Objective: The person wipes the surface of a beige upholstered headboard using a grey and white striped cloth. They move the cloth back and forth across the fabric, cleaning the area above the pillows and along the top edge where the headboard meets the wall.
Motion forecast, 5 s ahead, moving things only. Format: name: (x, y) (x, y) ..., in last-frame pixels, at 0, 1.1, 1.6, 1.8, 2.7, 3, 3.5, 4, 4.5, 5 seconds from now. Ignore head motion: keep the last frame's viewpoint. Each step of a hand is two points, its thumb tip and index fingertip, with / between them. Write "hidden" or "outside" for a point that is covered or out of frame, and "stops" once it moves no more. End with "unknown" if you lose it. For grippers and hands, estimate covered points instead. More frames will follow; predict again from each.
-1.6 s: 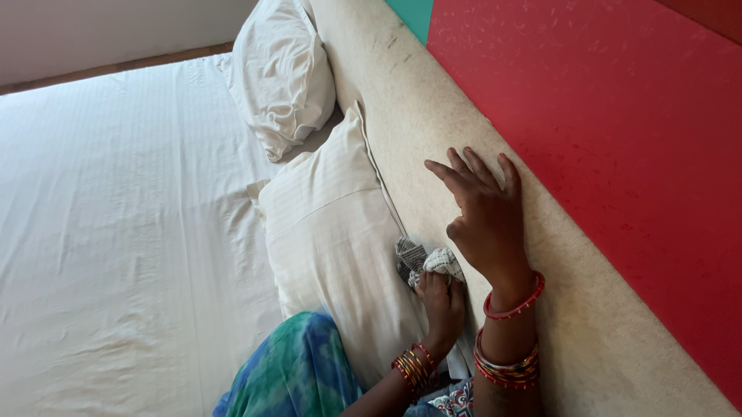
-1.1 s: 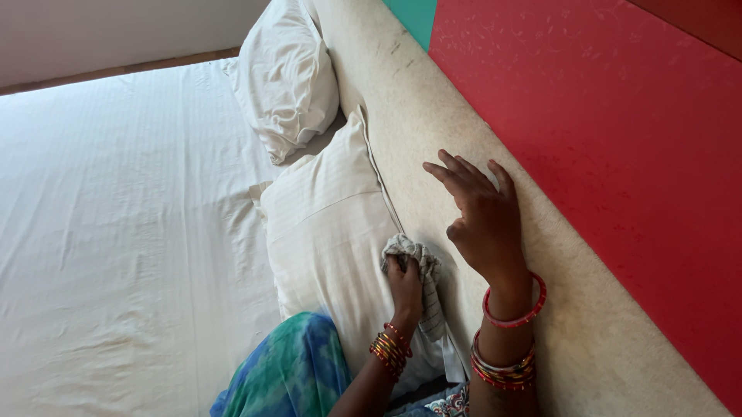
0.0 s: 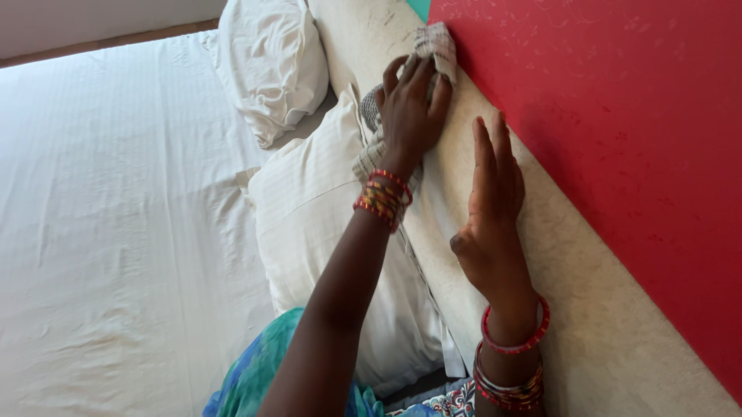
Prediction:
grey and white striped cloth: (406, 87) (410, 141) (388, 198) (392, 210) (410, 256) (413, 255) (414, 257) (417, 260) (419, 257) (423, 255)
left hand: (444, 82)/(432, 58) (442, 147)/(437, 140) (410, 199)/(409, 189) (415, 215)/(412, 200) (457, 280)/(454, 269) (458, 289)/(456, 278) (459, 292)/(458, 283) (461, 291)/(457, 280) stops
right hand: (450, 229)/(487, 120) (464, 219)/(443, 138) (429, 220)/(430, 145) (447, 214)/(428, 149) (455, 222)/(415, 154) (454, 220)/(417, 152) (453, 221)/(412, 155) (452, 219)/(416, 153) (450, 208)/(417, 150) (456, 219)/(416, 167)

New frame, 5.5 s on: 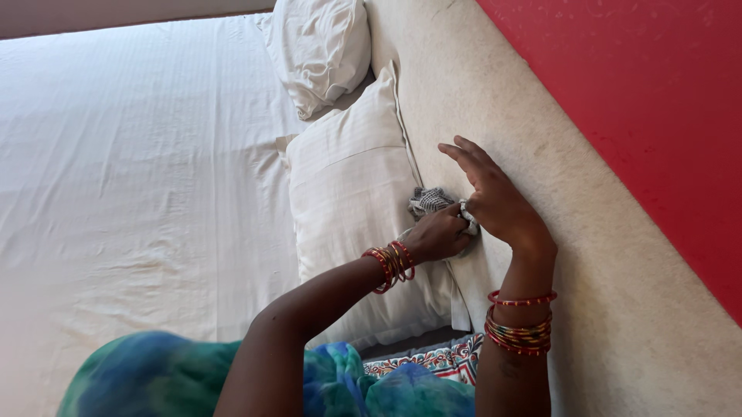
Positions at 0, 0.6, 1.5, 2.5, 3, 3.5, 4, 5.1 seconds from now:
grey and white striped cloth: (438, 206) (439, 192) (415, 115) (426, 117) (366, 109) (357, 161) outside outside
left hand: (468, 238)/(465, 234) (466, 223)/(467, 218) (443, 109)/(449, 82) (444, 134)/(456, 124) (356, 112)/(373, 101) (335, 147)/(351, 151) outside outside
right hand: (478, 205)/(441, 145) (478, 226)/(447, 169) (586, 43)/(575, 1) unknown

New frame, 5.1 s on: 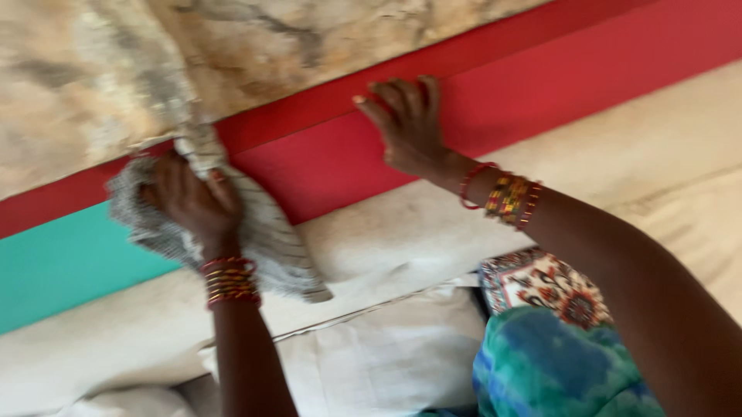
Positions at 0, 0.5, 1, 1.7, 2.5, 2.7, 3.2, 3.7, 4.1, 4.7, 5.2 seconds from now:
grey and white striped cloth: (215, 208) (236, 230) (250, 248) (390, 152) (405, 161) (407, 155) (422, 159) (237, 247) (229, 276) (273, 297) (269, 312)
left hand: (210, 166)/(193, 153) (214, 184)/(202, 169) (220, 177)/(212, 175) (370, 99)/(356, 108) (385, 92)/(370, 106) (392, 100)/(380, 110) (420, 97)/(405, 72) (211, 228)/(186, 223) (223, 257)/(206, 241) (288, 283)/(270, 261) (283, 294)/(266, 275)
right hand: (390, 121)/(360, 96) (369, 118)/(346, 96) (358, 120)/(338, 97) (437, 94)/(414, 63) (445, 98)/(422, 70) (445, 93)/(424, 74) (468, 91)/(439, 72) (474, 118)/(455, 107) (455, 146)/(443, 143) (388, 145)/(386, 149) (359, 166)/(327, 151)

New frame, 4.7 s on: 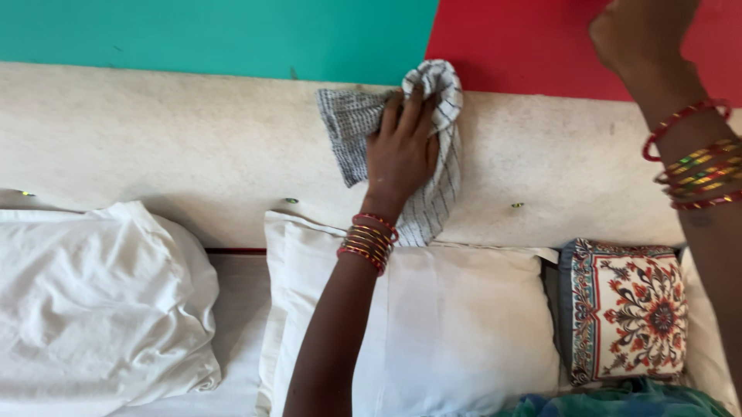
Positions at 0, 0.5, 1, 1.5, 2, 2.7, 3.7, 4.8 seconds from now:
grey and white striped cloth: (403, 145) (405, 157) (418, 163) (407, 169) (439, 178) (567, 94) (470, 210) (547, 108)
left hand: (432, 134)/(430, 94) (439, 140)/(437, 103) (430, 148)/(438, 116) (425, 146)/(421, 118) (447, 142)/(465, 116) (521, 98)/(550, 71) (468, 245)/(467, 225) (528, 152)/(521, 116)
right hand: (627, 23)/(621, 27) (637, 13)/outside (610, 11)/outside (539, 135)/(521, 85) (501, 173)/(471, 152) (585, 97)/(609, 41) (469, 224)/(463, 207) (525, 120)/(566, 81)

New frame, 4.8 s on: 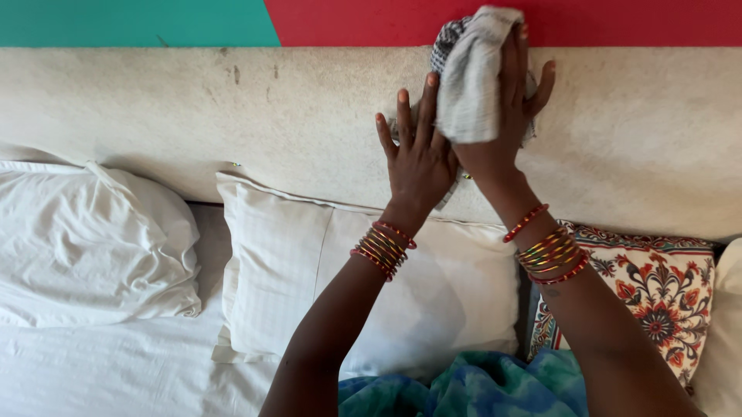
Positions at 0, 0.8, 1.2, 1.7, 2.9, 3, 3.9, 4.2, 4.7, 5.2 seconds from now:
grey and white striped cloth: (475, 81) (439, 187) (435, 133) (359, 116) (353, 103) (344, 103) (362, 187) (370, 199) (324, 89) (276, 109)
left hand: (461, 133)/(448, 89) (412, 208)/(413, 193) (424, 208)/(409, 183) (386, 117)/(336, 101) (375, 92)/(364, 67) (363, 86)/(353, 66) (383, 198)/(374, 176) (381, 210)/(395, 189) (351, 103)/(306, 55) (251, 70)/(204, 51)
right hand: (451, 94)/(495, 47) (432, 199)/(436, 174) (413, 156)/(433, 116) (356, 167)/(352, 109) (380, 135)/(395, 96) (389, 124)/(391, 101) (407, 127)/(377, 103) (412, 127)/(375, 105) (393, 139)/(388, 109) (390, 150)/(379, 124)

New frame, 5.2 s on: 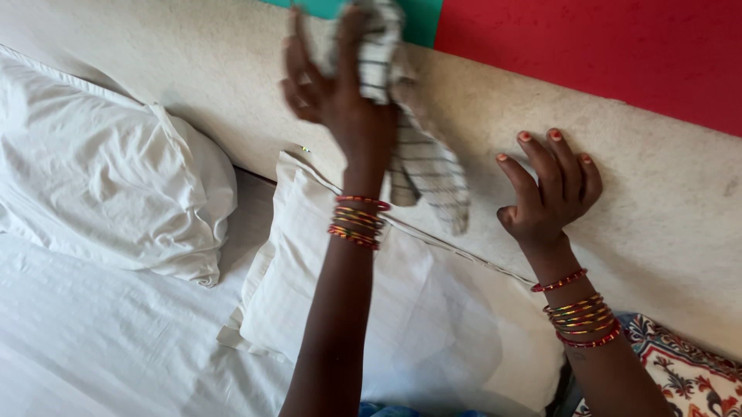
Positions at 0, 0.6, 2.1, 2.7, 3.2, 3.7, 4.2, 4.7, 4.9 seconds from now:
grey and white striped cloth: (400, 110) (362, 176) (455, 163) (498, 221) (517, 269) (532, 246) (495, 194) (485, 223) (477, 233)
left hand: (388, 60)/(351, 27) (319, 163)/(296, 153) (467, 172)/(449, 134) (528, 234)/(534, 233) (540, 290)/(558, 273) (521, 269)/(539, 240) (524, 229)/(508, 194) (521, 258)/(502, 216) (517, 266)/(502, 227)
right hand: (515, 190)/(503, 156) (516, 176)/(504, 141) (603, 220)/(587, 182) (576, 233)/(592, 183) (600, 213)/(584, 183) (598, 218)/(577, 180) (506, 221)/(501, 193) (499, 241)/(489, 221) (502, 252)/(487, 228)

